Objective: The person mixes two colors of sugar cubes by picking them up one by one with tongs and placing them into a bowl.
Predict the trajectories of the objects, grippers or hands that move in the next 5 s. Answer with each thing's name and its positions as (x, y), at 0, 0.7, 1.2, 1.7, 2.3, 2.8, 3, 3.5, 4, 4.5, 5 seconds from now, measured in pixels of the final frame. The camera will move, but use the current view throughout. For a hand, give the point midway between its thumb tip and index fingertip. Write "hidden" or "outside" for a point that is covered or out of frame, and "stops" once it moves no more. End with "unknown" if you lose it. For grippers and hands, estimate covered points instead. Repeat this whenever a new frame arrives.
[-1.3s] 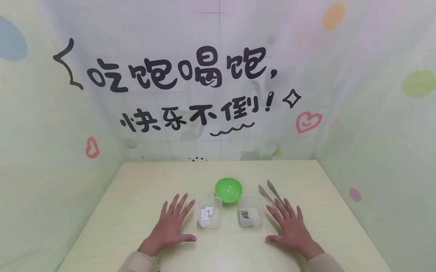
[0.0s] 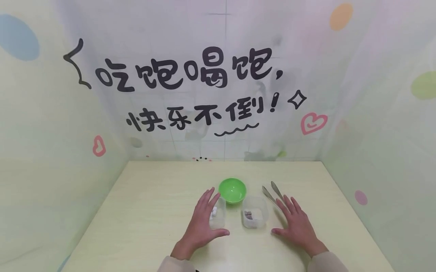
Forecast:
metal tongs: (278, 198) (278, 198) (278, 198) (278, 198) (282, 205) (283, 205) (282, 204) (283, 205) stops
left hand: (220, 212) (235, 216) (240, 220) (242, 219) (242, 214) (241, 211) unknown
right hand: (268, 215) (272, 211) (275, 209) (276, 209) (279, 211) (280, 212) (280, 212) (283, 211) (283, 211) (283, 208) (286, 207)

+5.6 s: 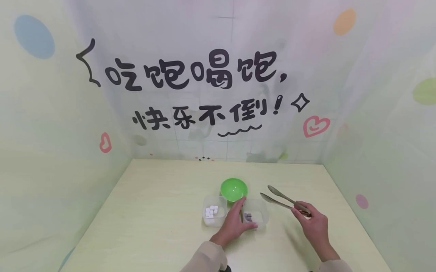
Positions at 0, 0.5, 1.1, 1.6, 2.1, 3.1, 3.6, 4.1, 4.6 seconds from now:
metal tongs: (285, 202) (281, 204) (276, 213) (272, 211) (268, 210) (269, 208) stops
right hand: (287, 206) (285, 207) (280, 214) (273, 212) (267, 208) (267, 206) (266, 206) (264, 207) (268, 206)

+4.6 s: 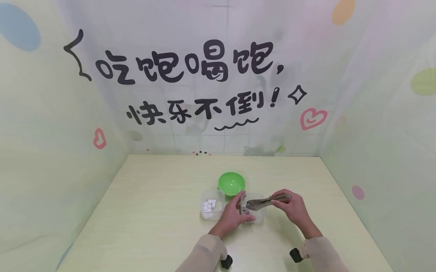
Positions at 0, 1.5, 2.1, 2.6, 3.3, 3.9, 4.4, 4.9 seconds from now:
metal tongs: (268, 201) (270, 182) (274, 183) (279, 188) (286, 195) (293, 200) (298, 204) (300, 206)
brown sugar cube: (249, 206) (247, 184) (281, 206) stops
right hand: (265, 199) (269, 181) (273, 181) (278, 186) (284, 193) (292, 198) (298, 202) (299, 204)

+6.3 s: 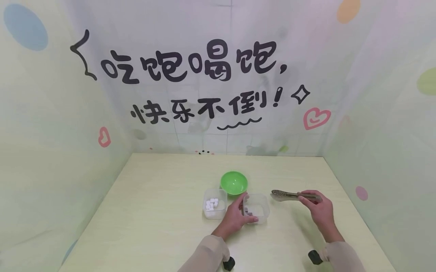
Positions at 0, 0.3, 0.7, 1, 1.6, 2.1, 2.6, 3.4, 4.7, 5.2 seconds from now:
metal tongs: (295, 196) (290, 191) (283, 186) (275, 183) (267, 179) (263, 178) (267, 185) (270, 198) (265, 201) (264, 202)
brown sugar cube: (274, 196) (269, 189) (260, 186) (253, 181) (245, 178) (232, 188) stops
right hand: (294, 195) (289, 190) (282, 185) (274, 181) (266, 178) (262, 177) (267, 183) (269, 196) (261, 199) (261, 200)

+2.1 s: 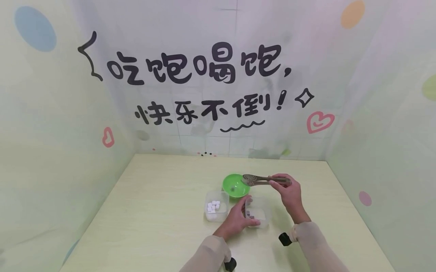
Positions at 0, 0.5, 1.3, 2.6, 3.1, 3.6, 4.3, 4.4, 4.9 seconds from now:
metal tongs: (266, 181) (270, 188) (273, 201) (267, 204) (267, 205) (271, 203) (274, 196) (274, 195) (270, 188)
brown sugar cube: hidden hidden hidden hidden (249, 210) (250, 206) (250, 198) (250, 197) (247, 189)
right hand: (265, 179) (270, 186) (272, 198) (264, 202) (264, 203) (270, 200) (275, 193) (275, 192) (271, 185)

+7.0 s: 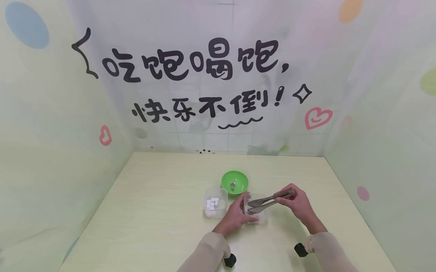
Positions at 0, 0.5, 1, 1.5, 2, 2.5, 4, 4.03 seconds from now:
metal tongs: (270, 200) (269, 200) (269, 200) (268, 201) (269, 200) (272, 193) (260, 177) (260, 177)
brown sugar cube: hidden hidden hidden (251, 208) (250, 205) (250, 196) (239, 178) (236, 186)
right hand: (272, 196) (270, 196) (269, 196) (266, 198) (269, 196) (273, 190) (262, 175) (262, 175)

